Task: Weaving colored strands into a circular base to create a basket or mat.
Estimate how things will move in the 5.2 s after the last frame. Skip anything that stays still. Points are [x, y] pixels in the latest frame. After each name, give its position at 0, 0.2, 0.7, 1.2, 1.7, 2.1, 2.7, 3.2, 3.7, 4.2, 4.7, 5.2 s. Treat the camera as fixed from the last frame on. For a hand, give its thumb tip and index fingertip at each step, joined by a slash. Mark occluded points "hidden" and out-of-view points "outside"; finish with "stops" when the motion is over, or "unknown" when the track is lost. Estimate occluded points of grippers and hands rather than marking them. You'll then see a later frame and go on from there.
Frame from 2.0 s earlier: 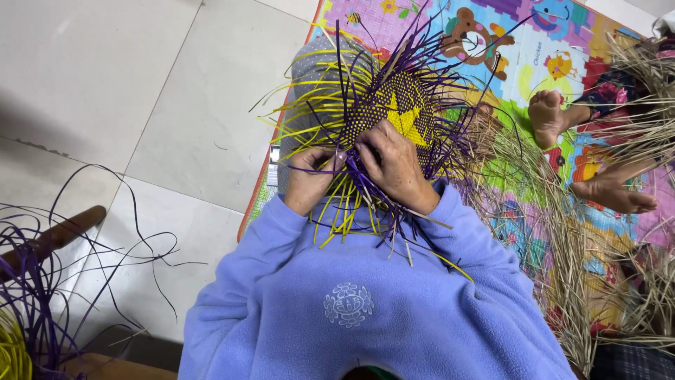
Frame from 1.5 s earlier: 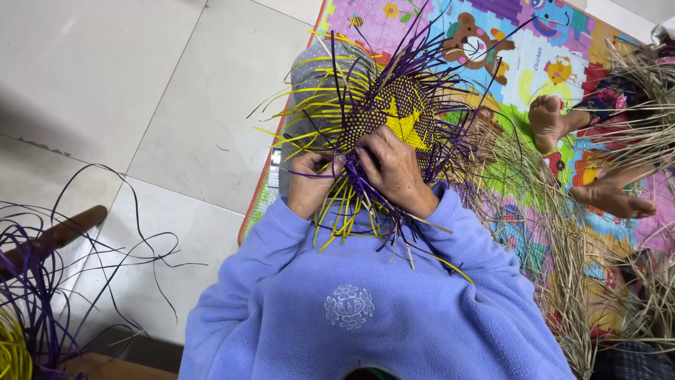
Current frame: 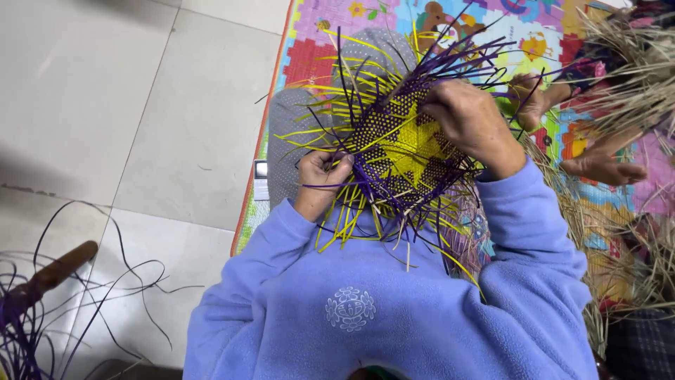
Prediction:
purple and yellow woven basket base: [408, 149] [423, 157] [468, 151] [486, 153] [488, 153] [488, 154] [482, 150] stops
left hand: [349, 161]/[348, 158] [360, 164]/[359, 163] [394, 170]/[391, 176] [397, 172]/[401, 175] [394, 160]/[389, 174] [405, 161]/[386, 183] [406, 177]/[404, 166] [409, 163]/[409, 162] [410, 168]/[411, 172] [404, 172]/[399, 180] [393, 168]/[399, 167] [404, 171]/[397, 176]
right hand: [427, 107]/[428, 106] [476, 114]/[487, 112] [422, 170]/[415, 166] [429, 165]/[426, 164] [434, 164]/[432, 161] [435, 163]/[434, 161] [430, 158]/[428, 158] [431, 169]/[427, 161] [422, 167]/[421, 164] [405, 194]/[414, 162] [411, 178]/[409, 175] [413, 175]/[407, 167]

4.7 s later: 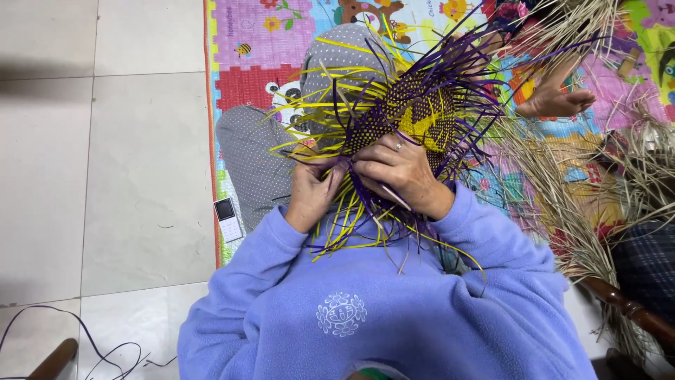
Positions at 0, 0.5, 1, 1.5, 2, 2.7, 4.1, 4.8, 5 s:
purple and yellow woven basket base: [407, 123] [408, 124] [401, 128] [402, 127] [400, 128] [399, 127] [394, 124] [386, 122] [384, 122]
left hand: [341, 168]/[347, 165] [348, 168]/[344, 174] [347, 171]/[339, 168] [345, 170]/[334, 151] [343, 168]/[326, 163] [341, 164]/[322, 162] [337, 167]/[334, 174] [335, 163]/[336, 163] [334, 163]/[336, 165]
right hand: [355, 172]/[354, 170] [353, 168]/[347, 163] [354, 165]/[349, 161] [346, 165]/[344, 158] [347, 161]/[344, 158] [346, 159]/[345, 158] [334, 150]/[332, 154] [352, 154]/[355, 152] [352, 154]/[356, 147]

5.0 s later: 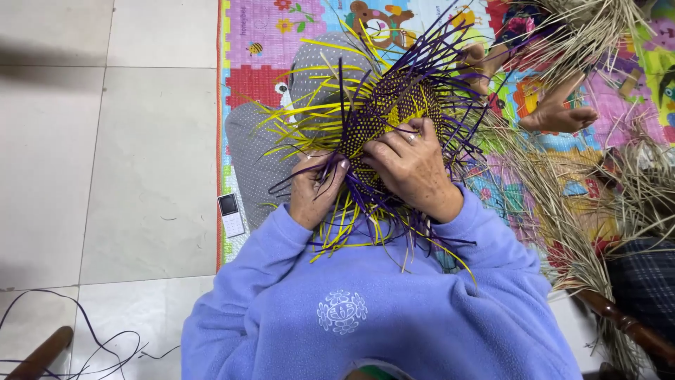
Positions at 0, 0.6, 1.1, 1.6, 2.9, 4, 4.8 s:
purple and yellow woven basket base: [394, 122] [392, 132] [395, 127] [395, 138] [391, 126] stops
right hand: [361, 152]/[366, 145] [347, 175]/[349, 175] [353, 166]/[351, 148] [341, 191]/[329, 191] [351, 152]/[359, 150] [349, 165]/[343, 167] [341, 163]/[338, 165]

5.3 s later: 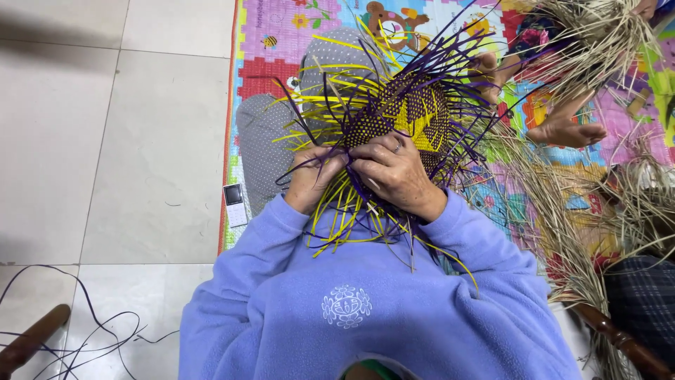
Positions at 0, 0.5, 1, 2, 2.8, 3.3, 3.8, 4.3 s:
right hand: [356, 164]/[354, 166] [360, 174]/[358, 173] [358, 155]/[352, 145] [374, 157]/[376, 144] [365, 151]/[372, 152] [349, 159]/[362, 158] [370, 165]/[363, 154] [358, 161]/[352, 154]

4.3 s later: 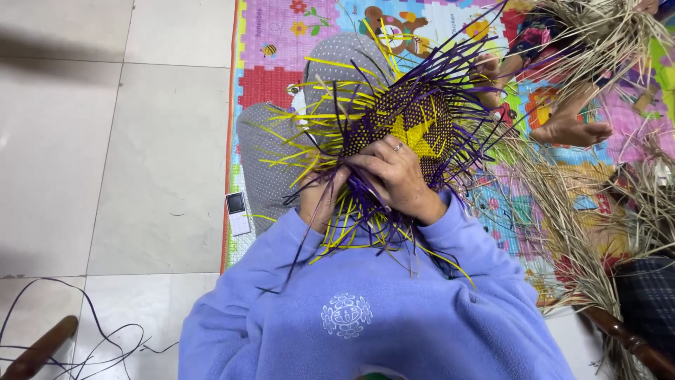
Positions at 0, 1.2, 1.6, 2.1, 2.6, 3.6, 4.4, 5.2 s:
purple and yellow woven basket base: [402, 133] [396, 135] [394, 136] [390, 137] [394, 134] [393, 135] [394, 143] [390, 149]
left hand: [351, 168]/[345, 160] [346, 166]/[342, 160] [343, 167]/[340, 161] [345, 167]/[340, 162] [337, 163]/[332, 160] [344, 168]/[342, 166] [339, 166]/[337, 169] [332, 177]/[331, 174]
right hand: [357, 167]/[350, 159] [353, 167]/[350, 164] [355, 165]/[350, 163] [358, 161]/[356, 157] [358, 161]/[358, 159] [373, 157]/[374, 151] [345, 191]/[352, 183] [336, 223]/[327, 223]

